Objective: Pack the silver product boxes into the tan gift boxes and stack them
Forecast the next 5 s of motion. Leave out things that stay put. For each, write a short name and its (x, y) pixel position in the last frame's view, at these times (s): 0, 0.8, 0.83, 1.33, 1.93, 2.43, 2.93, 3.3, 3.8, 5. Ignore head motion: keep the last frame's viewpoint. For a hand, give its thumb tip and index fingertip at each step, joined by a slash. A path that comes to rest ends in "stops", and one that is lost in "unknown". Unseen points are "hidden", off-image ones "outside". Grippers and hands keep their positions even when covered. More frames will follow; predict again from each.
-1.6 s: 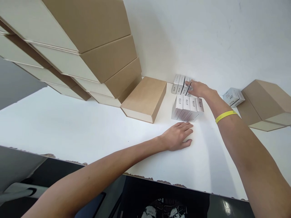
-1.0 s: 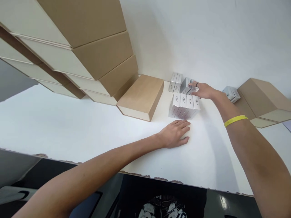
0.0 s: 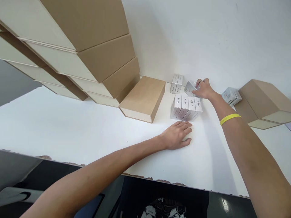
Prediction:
bunch of silver product boxes: (191, 88) (221, 95) (221, 95) (223, 95) (222, 95) (223, 98) (235, 139) (230, 137) (227, 86) (196, 88)
right hand: (193, 92)/(195, 87) (218, 94)/(238, 90) (218, 94)/(239, 91) (219, 96)/(241, 94) (214, 98)/(237, 95) (214, 99)/(234, 95) (227, 140)/(235, 124) (224, 140)/(229, 126) (236, 69)/(229, 77) (198, 71)/(197, 80)

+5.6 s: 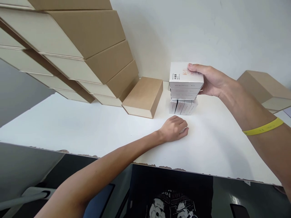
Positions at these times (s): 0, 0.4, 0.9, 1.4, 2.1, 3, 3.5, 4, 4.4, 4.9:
bunch of silver product boxes: (186, 81) (187, 81) (197, 89) (203, 91) (257, 110) (270, 126) (268, 127) (267, 129) (273, 131) (260, 129)
silver product box: (173, 107) (173, 107) (176, 101) (178, 101) (192, 101) (204, 98) (203, 101) (212, 95) (219, 96) (205, 98)
silver product box: (180, 107) (180, 107) (185, 108) (186, 108) (196, 108) (205, 105) (204, 108) (211, 102) (215, 104) (205, 107)
silver product box: (186, 107) (186, 107) (195, 110) (200, 111) (206, 106) (210, 110) (211, 112) (220, 107) (218, 107) (211, 111)
silver product box: (193, 107) (193, 107) (207, 112) (218, 109) stops
left hand: (186, 127)/(185, 129) (176, 122)/(175, 119) (180, 117)/(176, 105) (177, 116)/(174, 103) (189, 115)/(186, 102) (204, 113)/(197, 94) (203, 106)/(203, 100) (218, 96)/(211, 99) (226, 100)/(212, 100) (211, 103)/(201, 106)
right hand: (185, 66)/(187, 73) (186, 66)/(187, 74) (195, 78)/(198, 83) (203, 79)/(205, 85) (282, 106)/(268, 102) outside/(284, 120) unknown

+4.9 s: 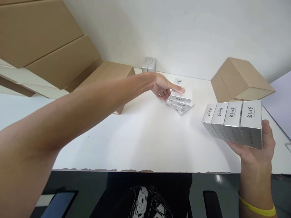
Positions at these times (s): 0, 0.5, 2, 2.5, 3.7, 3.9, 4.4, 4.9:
bunch of silver product boxes: (234, 123) (238, 124) (260, 136) (270, 140) (277, 145) (289, 151) (288, 155) (268, 146)
silver product box: (182, 90) (192, 103) (222, 153) (222, 153) (222, 153) (222, 153) (195, 121) (170, 92)
silver product box: (181, 100) (188, 120) (195, 122) (195, 122) (180, 97) (172, 100) stops
silver product box: (180, 106) (178, 104) (189, 102) (195, 93) (174, 105) stops
left hand: (186, 95)/(178, 99) (192, 102)/(185, 97) (184, 119)/(190, 93) (187, 110)/(190, 83) (177, 115)/(184, 83) (225, 154)/(218, 121) (185, 126)/(206, 104) (172, 83)/(180, 54)
right hand: (266, 122)/(244, 120) (275, 121)/(250, 115) outside/(271, 128) outside/(282, 128) outside/(290, 132) outside outside outside/(283, 137)

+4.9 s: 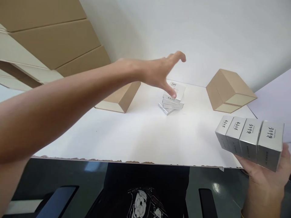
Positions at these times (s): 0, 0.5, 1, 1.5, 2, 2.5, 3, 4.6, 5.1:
bunch of silver product boxes: (250, 140) (213, 92) (189, 77) (225, 114) (197, 88) (189, 78) (183, 78) stops
tan gift box: (234, 88) (234, 88) (234, 88) (234, 88) (234, 88) (234, 88) (234, 88) (233, 86) (210, 111)
left hand: (173, 87)/(180, 66) (144, 135)/(145, 138) (120, 147)/(122, 150) (96, 138)/(95, 136) (93, 127)/(87, 124) (95, 132)/(88, 131) (98, 137)/(92, 134) (105, 138)/(102, 138) (113, 143)/(110, 141)
right hand: (280, 144)/(261, 133) (232, 85)/(222, 85) (204, 70)/(188, 70) (237, 109)/(232, 106) (200, 82)/(202, 83) (194, 62)/(193, 66) (185, 61)/(186, 64) (225, 98)/(248, 96) unknown

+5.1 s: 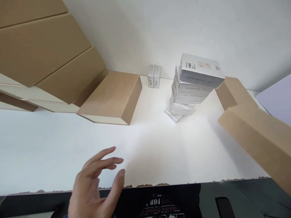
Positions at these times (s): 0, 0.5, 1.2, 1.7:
tan gift box: (227, 121) (194, 174) (183, 151) (187, 152)
left hand: (121, 167)/(117, 164) (159, 187)/(147, 164) (157, 174)/(145, 173) (160, 176)/(148, 176)

